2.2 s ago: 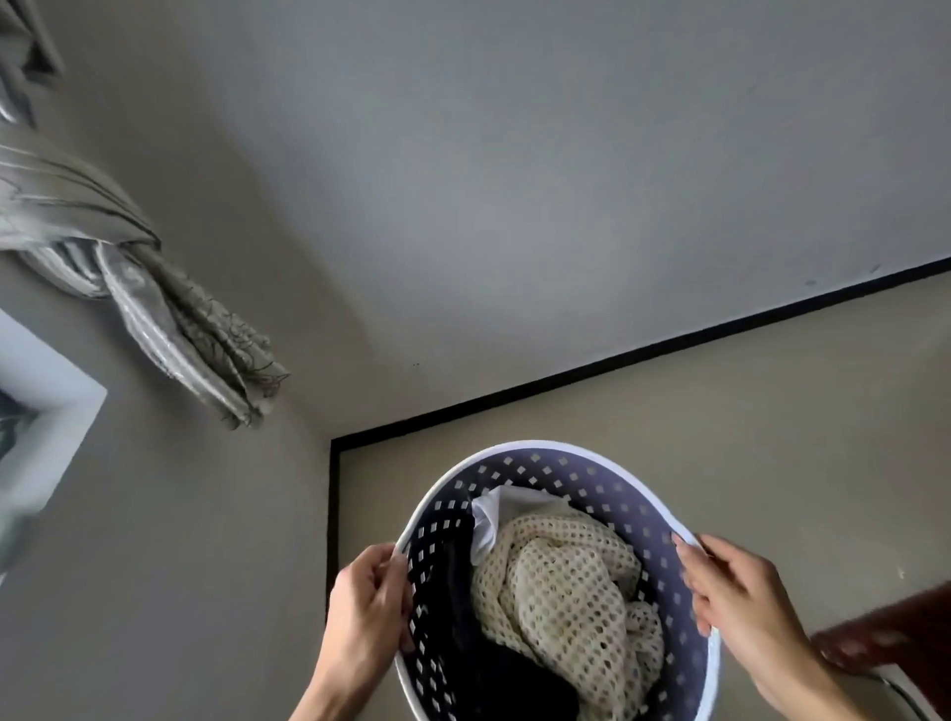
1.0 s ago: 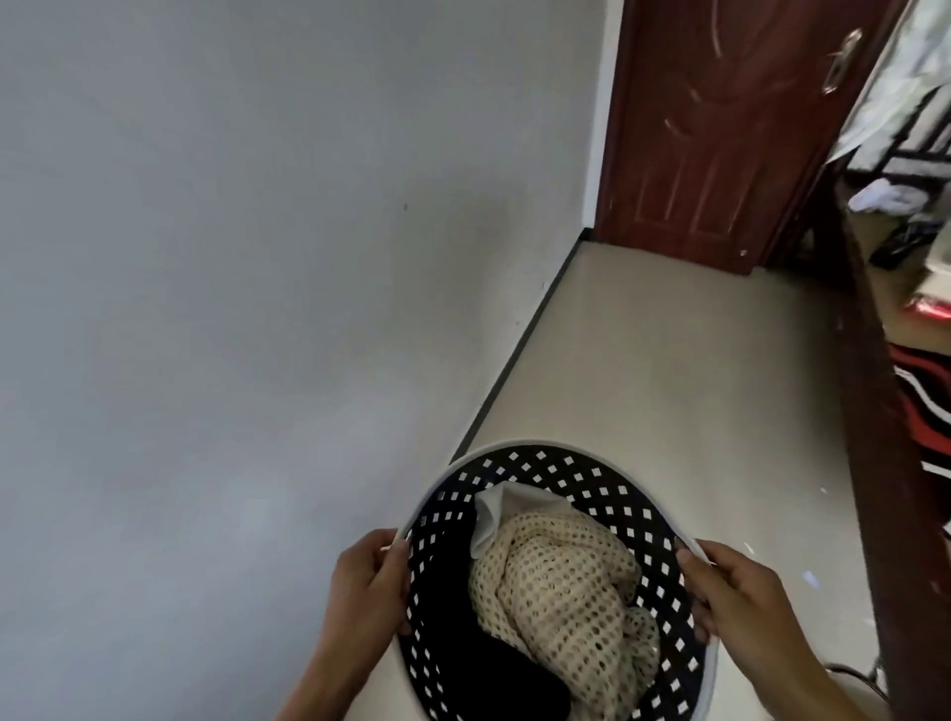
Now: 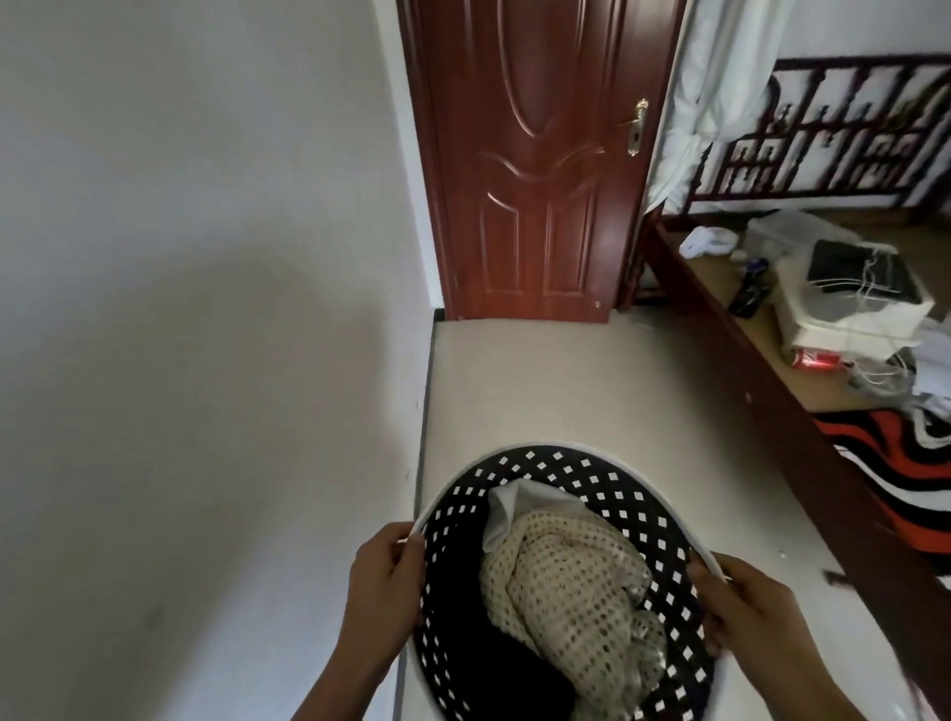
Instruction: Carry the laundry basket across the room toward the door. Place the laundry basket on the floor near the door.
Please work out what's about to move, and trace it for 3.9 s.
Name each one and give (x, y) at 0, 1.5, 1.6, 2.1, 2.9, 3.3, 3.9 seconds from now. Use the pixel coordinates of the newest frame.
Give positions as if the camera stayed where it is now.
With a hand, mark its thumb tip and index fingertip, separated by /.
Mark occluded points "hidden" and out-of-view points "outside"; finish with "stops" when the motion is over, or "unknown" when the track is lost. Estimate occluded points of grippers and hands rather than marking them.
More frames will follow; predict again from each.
round perforated laundry basket with clothes: (566, 602) (534, 200) (533, 195) (502, 189) (467, 298) (457, 341) (452, 329)
left hand: (415, 536)/(435, 551) (481, 196)/(489, 195) (482, 195)/(490, 195) (462, 204)/(467, 205) (463, 319)/(460, 321) (458, 361)/(452, 363) (460, 343)/(460, 348)
right hand: (691, 576)/(679, 576) (580, 192)/(574, 194) (575, 185)/(570, 188) (518, 175)/(515, 175) (465, 284)/(469, 285) (454, 323)/(459, 325) (456, 307)/(458, 309)

